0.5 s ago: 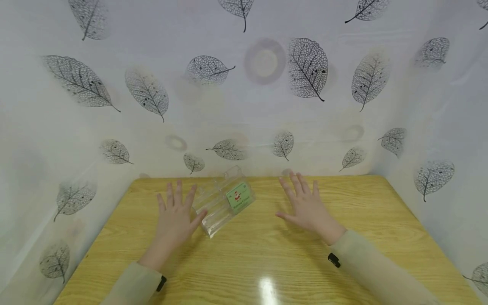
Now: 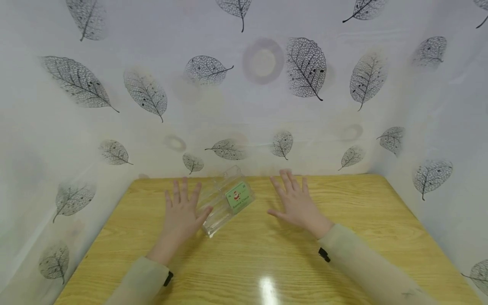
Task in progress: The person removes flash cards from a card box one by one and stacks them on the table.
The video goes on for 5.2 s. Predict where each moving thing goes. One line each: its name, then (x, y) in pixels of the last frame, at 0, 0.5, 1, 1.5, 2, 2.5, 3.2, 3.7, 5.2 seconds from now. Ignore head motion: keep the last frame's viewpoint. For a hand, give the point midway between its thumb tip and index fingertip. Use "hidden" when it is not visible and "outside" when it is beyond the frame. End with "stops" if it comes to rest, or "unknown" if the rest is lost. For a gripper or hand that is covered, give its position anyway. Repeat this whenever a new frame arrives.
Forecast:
clear plastic card box: (222, 202) (222, 202) (222, 202) (222, 202) (224, 203) (231, 207) (238, 208) (242, 207) (257, 214)
green Santa Claus flash card: (238, 196) (238, 196) (238, 196) (238, 196) (241, 198) (249, 204) (257, 208) (260, 209) (273, 222)
left hand: (204, 195) (210, 192) (212, 193) (211, 194) (215, 197) (224, 201) (230, 202) (234, 201) (250, 207)
right hand: (270, 194) (265, 195) (258, 194) (249, 192) (244, 191) (245, 190) (254, 191) (260, 195) (279, 211)

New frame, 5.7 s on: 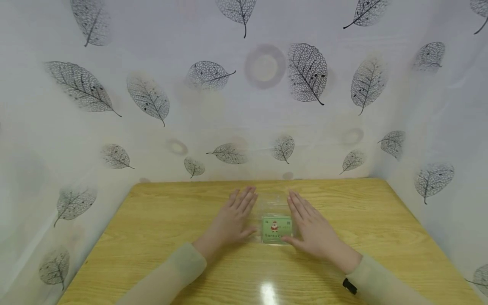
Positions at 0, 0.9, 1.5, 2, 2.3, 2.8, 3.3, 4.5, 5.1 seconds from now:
right hand: (285, 219) (283, 220) (284, 219) (285, 217) (288, 213) (293, 208) (300, 208) (298, 218) (291, 222)

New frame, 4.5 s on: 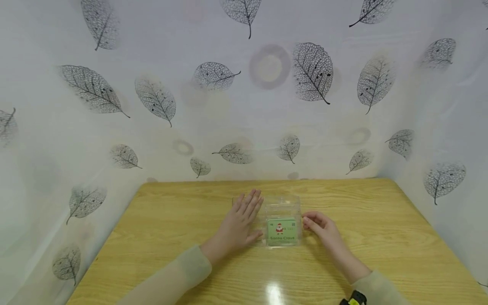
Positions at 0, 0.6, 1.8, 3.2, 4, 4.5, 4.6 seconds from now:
green Santa Claus flash card: (282, 231) (282, 231) (282, 230) (287, 227) (292, 221) (297, 219) (298, 218)
right hand: (303, 218) (297, 222) (295, 224) (301, 216) (305, 210) (310, 207) (311, 207)

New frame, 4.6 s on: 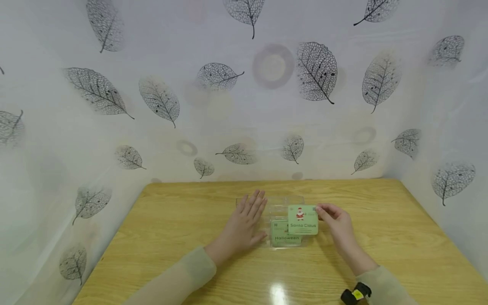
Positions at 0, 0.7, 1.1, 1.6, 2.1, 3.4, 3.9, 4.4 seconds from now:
green Santa Claus flash card: (303, 219) (313, 218) (321, 218) (325, 219) (328, 222) (329, 227) (333, 230) (333, 230)
right hand: (316, 208) (324, 205) (332, 205) (337, 207) (338, 210) (341, 216) (342, 216) (340, 213)

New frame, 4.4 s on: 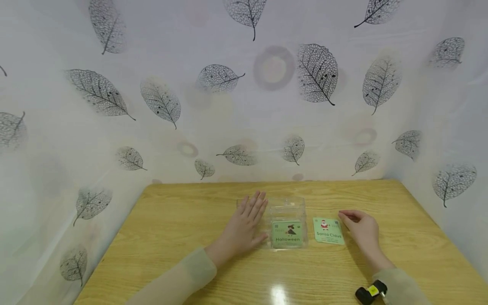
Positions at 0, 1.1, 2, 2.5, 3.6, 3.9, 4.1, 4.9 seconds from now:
right hand: (341, 214) (330, 211) (314, 214) (308, 218) (301, 224) stops

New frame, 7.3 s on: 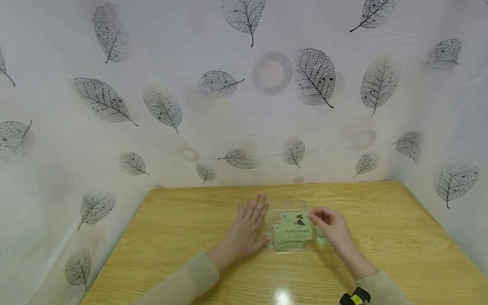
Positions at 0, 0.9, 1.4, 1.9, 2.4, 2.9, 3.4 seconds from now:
green Halloween flash card: (297, 226) (308, 223) (313, 224) (318, 225) (324, 225) (329, 227) (332, 228)
right hand: (309, 215) (320, 211) (325, 211) (330, 212) (336, 212) (340, 213) (342, 214)

